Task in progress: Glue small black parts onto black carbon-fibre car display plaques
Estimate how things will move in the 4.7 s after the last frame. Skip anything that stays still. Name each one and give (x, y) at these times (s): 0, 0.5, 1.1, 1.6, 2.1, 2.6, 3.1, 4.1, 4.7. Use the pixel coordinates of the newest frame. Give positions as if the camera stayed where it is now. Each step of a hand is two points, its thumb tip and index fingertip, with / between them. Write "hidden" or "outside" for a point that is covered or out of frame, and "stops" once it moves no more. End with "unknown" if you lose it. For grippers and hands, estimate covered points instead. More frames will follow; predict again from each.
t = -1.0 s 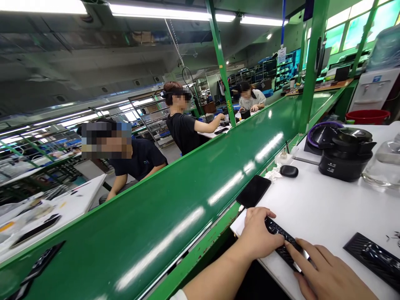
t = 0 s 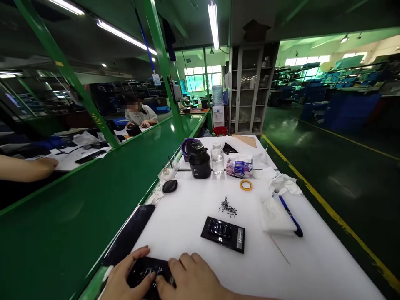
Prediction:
black carbon-fibre car plaque: (153, 277) (155, 279) (155, 282) (153, 279) (139, 284) outside hidden hidden hidden
black carbon-fibre car plaque: (223, 233) (223, 233) (223, 233) (223, 233) (223, 233) (223, 233) (223, 233) (219, 231) (203, 247)
left hand: (150, 266)/(147, 251) (153, 271)/(151, 251) (155, 273)/(153, 254) (151, 279)/(150, 252) (137, 299)/(144, 251) outside (54, 285)/(62, 261) (217, 211)/(220, 206) (220, 212)/(222, 210)
right hand: outside/(159, 277) outside/(160, 280) outside/(161, 280) outside/(161, 281) outside/(157, 271) outside/(161, 289) outside (227, 242)/(221, 218) (212, 266)/(207, 237)

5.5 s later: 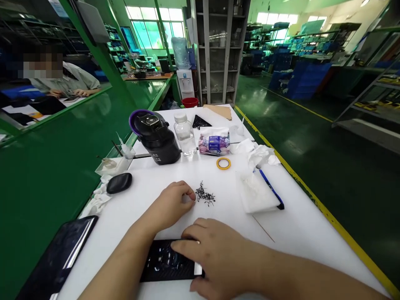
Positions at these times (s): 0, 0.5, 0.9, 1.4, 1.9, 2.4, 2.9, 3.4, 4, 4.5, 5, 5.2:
small black part: hidden hidden hidden hidden hidden hidden (202, 208) (201, 207) (205, 204) (202, 194) (205, 204) (125, 196)
left hand: (191, 201)/(193, 201) (190, 202)/(192, 204) (180, 207)/(184, 205) (189, 208)/(189, 209) (189, 202)/(190, 208) (190, 203)/(192, 209) (192, 211)/(197, 215) (197, 209)/(201, 212) (204, 203)/(200, 215) (199, 198)/(199, 199) (197, 204)/(202, 207) (115, 206)/(123, 204)
right hand: (187, 294)/(173, 248) (189, 288)/(175, 248) (189, 280)/(178, 250) (188, 263)/(183, 249) (195, 240)/(192, 234) (204, 222)/(204, 229) (204, 210)/(204, 220) (204, 209)/(205, 217) (209, 211)/(209, 220) (211, 202)/(208, 206) (206, 205)/(205, 212) (196, 280)/(183, 235)

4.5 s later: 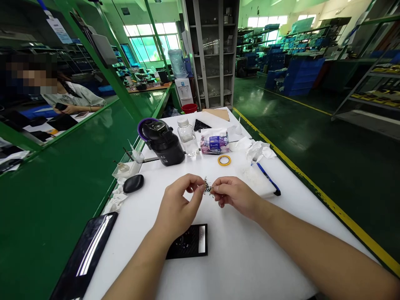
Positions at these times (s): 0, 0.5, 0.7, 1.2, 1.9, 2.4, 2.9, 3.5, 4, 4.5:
black carbon-fibre car plaque: (186, 242) (186, 242) (186, 242) (161, 266) stops
small black part: (206, 183) (209, 191) (147, 183) (156, 267) hidden hidden hidden hidden hidden hidden
left hand: (203, 186)/(204, 187) (202, 190)/(207, 193) (141, 190)/(146, 190) (151, 274)/(157, 269) (158, 263)/(153, 252) (156, 260)/(148, 242) stops
right hand: (214, 190)/(212, 194) (210, 192)/(210, 199) (207, 254)/(193, 220) (182, 291)/(171, 259) (184, 286)/(166, 263) (185, 283)/(166, 263) (185, 283)/(166, 264) (185, 279)/(166, 265) stops

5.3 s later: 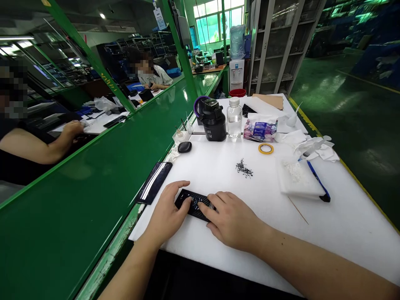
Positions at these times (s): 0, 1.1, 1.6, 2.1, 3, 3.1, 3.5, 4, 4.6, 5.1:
black carbon-fibre car plaque: (196, 205) (197, 204) (196, 204) (196, 204) outside outside outside hidden hidden hidden
right hand: (209, 225)/(200, 205) (211, 223)/(200, 206) (211, 223)/(201, 207) (212, 222)/(200, 205) (219, 220)/(217, 216) (220, 220)/(219, 214) (217, 219)/(218, 216) (216, 217)/(209, 216) (220, 213)/(213, 214) (220, 213)/(212, 213)

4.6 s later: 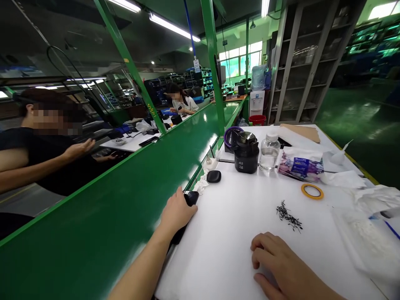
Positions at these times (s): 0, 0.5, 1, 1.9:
left hand: (192, 206)/(180, 187) (195, 202)/(182, 188) (191, 210)/(186, 190) (180, 191)/(182, 193)

